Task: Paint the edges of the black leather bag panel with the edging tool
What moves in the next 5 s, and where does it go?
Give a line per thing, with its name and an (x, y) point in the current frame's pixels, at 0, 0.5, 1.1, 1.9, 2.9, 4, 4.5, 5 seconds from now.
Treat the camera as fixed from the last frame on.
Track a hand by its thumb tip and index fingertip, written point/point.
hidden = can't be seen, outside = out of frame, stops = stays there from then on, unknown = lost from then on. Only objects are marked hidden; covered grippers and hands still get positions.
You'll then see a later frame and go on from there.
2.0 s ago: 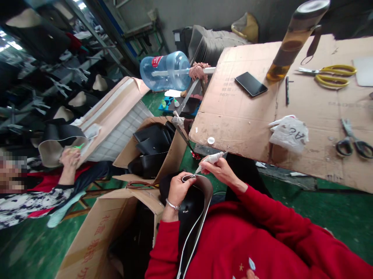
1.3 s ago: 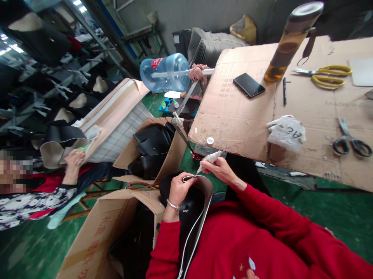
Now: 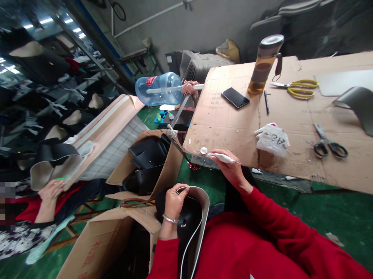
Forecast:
white edging tool: (223, 158) (228, 155) (207, 170) (205, 171) (209, 197) (204, 199) (213, 188) (204, 194)
black leather bag with beige lining: (187, 226) (189, 229) (188, 233) (189, 234) (188, 236) (197, 224) (165, 217) (139, 161)
left hand: (189, 188)/(190, 188) (190, 188)/(190, 187) (187, 191)/(188, 189) (187, 191)/(187, 189) (184, 192)/(183, 190) (185, 197)/(188, 196) (73, 194)/(75, 191) (106, 217)/(106, 215)
right hand: (212, 157)/(211, 154) (216, 154)/(215, 152) (199, 176)/(199, 180) (197, 176)/(197, 180) (198, 207)/(193, 200) (194, 199)/(190, 194) (202, 189)/(199, 180) (195, 197)/(193, 191)

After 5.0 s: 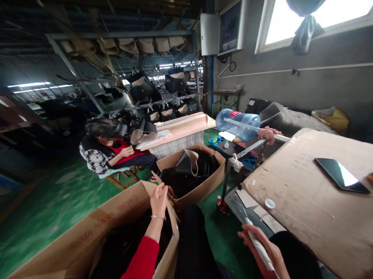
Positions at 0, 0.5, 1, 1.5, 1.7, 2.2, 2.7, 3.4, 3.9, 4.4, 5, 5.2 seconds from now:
white edging tool: (259, 248) (178, 207) (168, 202) (168, 204) (167, 204) (169, 202) (168, 202) (176, 204) (212, 231) (255, 253) (248, 257) (250, 258)
black leather bag with beige lining: hidden hidden (137, 264) (137, 264) (139, 255) (141, 256) (141, 267) (91, 249) (144, 262) (183, 255) (188, 263) (189, 261)
left hand: (166, 186)/(165, 185) (171, 259)/(173, 252) (177, 261)/(175, 256) (148, 245)/(146, 246) (147, 241)/(144, 241) (149, 232)/(145, 231) (138, 254)/(139, 260) (44, 278)/outside unknown
right hand: (248, 239)/(242, 230) (172, 209)/(174, 198) (170, 209)/(166, 199) (171, 208)/(167, 197) (171, 207)/(166, 196) (171, 206)/(167, 195) (170, 206)/(167, 196) (176, 206)/(175, 200) (196, 257)/(190, 223) (250, 276)/(239, 254) (238, 259)/(229, 246) (239, 257)/(230, 245)

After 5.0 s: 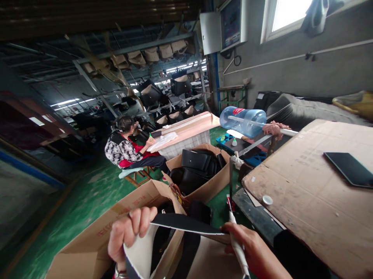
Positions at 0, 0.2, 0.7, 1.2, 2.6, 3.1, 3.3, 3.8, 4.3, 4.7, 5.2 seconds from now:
white edging tool: (238, 246) (240, 247) (244, 242) (250, 226) (239, 215) (249, 215) (270, 218) (317, 226) (301, 214) (318, 217) (296, 218)
black leather bag with beige lining: (184, 246) (185, 246) (188, 246) (201, 243) (211, 257) (217, 259) (218, 258) (231, 247) (234, 256) (233, 261) (230, 269)
left hand: (116, 225)/(129, 247) (116, 223)/(128, 246) (118, 219)/(129, 243) (141, 250)/(156, 255) (228, 220)/(229, 212) (237, 215)/(234, 214) (237, 211)/(233, 211) (247, 206)/(241, 207) (258, 221)/(252, 222) (259, 225)/(255, 225) (260, 227)/(255, 227)
right hand: (229, 247)/(221, 236) (230, 246)/(222, 235) (231, 236)/(229, 229) (233, 218)/(235, 213) (226, 207)/(228, 203) (238, 205)/(239, 204) (258, 207)/(255, 199) (296, 212)/(292, 210) (284, 205)/(282, 206) (297, 204)/(293, 206) (287, 213)/(279, 219)

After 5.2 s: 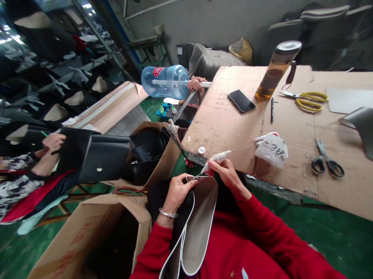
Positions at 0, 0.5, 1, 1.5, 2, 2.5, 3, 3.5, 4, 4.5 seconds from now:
white edging tool: (216, 160) (215, 160) (210, 157) (230, 152) (220, 156) (227, 151) (213, 164) (209, 165) (212, 174) (201, 184)
black leather bag with beige lining: (189, 225) (189, 226) (190, 228) (189, 224) (187, 223) (186, 224) (184, 228) (185, 229) (183, 232) (178, 235)
left hand: (199, 181)/(197, 182) (199, 182)/(197, 183) (200, 183)/(198, 187) (199, 184)/(198, 186) (198, 185)/(198, 187) (193, 183)/(192, 186) (191, 186)/(192, 188) (192, 186)/(191, 189) (186, 185)/(185, 185) (182, 189)/(182, 188)
right hand: (210, 160)/(208, 166) (206, 162)/(206, 170) (202, 160)/(206, 171) (218, 151)/(217, 152) (209, 155)/(209, 154) (216, 150)/(216, 149) (204, 169)/(203, 173) (200, 171)/(201, 174) (202, 181)/(199, 179) (188, 187)/(186, 180)

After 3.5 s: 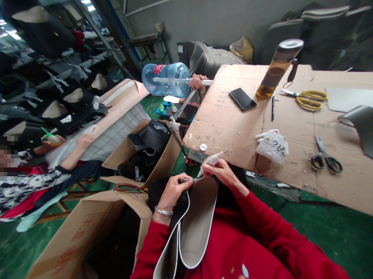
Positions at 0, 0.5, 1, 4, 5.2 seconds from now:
white edging tool: (212, 160) (215, 169) (203, 179) hidden (152, 191)
black leather bag with beige lining: (188, 223) (186, 225) (182, 228) hidden (102, 254)
left hand: (194, 181)/(193, 184) (188, 181)/(187, 181) (185, 184)/(185, 183) unknown
right hand: (203, 166)/(203, 170) (204, 176)/(201, 174) (190, 182)/(189, 176) unknown

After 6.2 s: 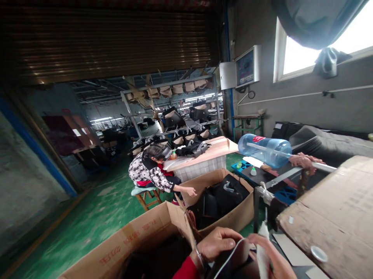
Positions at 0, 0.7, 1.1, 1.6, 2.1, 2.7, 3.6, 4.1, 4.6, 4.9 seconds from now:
white edging tool: (247, 251) (264, 246) (271, 245) (280, 247) outside outside outside (338, 267) (329, 262) (327, 267)
black leather bag with beige lining: (234, 263) outside outside outside outside outside outside outside outside outside
left hand: (236, 244)/(245, 242) (257, 257)/(250, 252) (260, 250)/(261, 249) (262, 246)/(259, 245) (267, 249)/(264, 249) (278, 251)/(273, 249) (289, 263)/(284, 262) (289, 266)/(286, 267) (288, 270)/(289, 275) outside

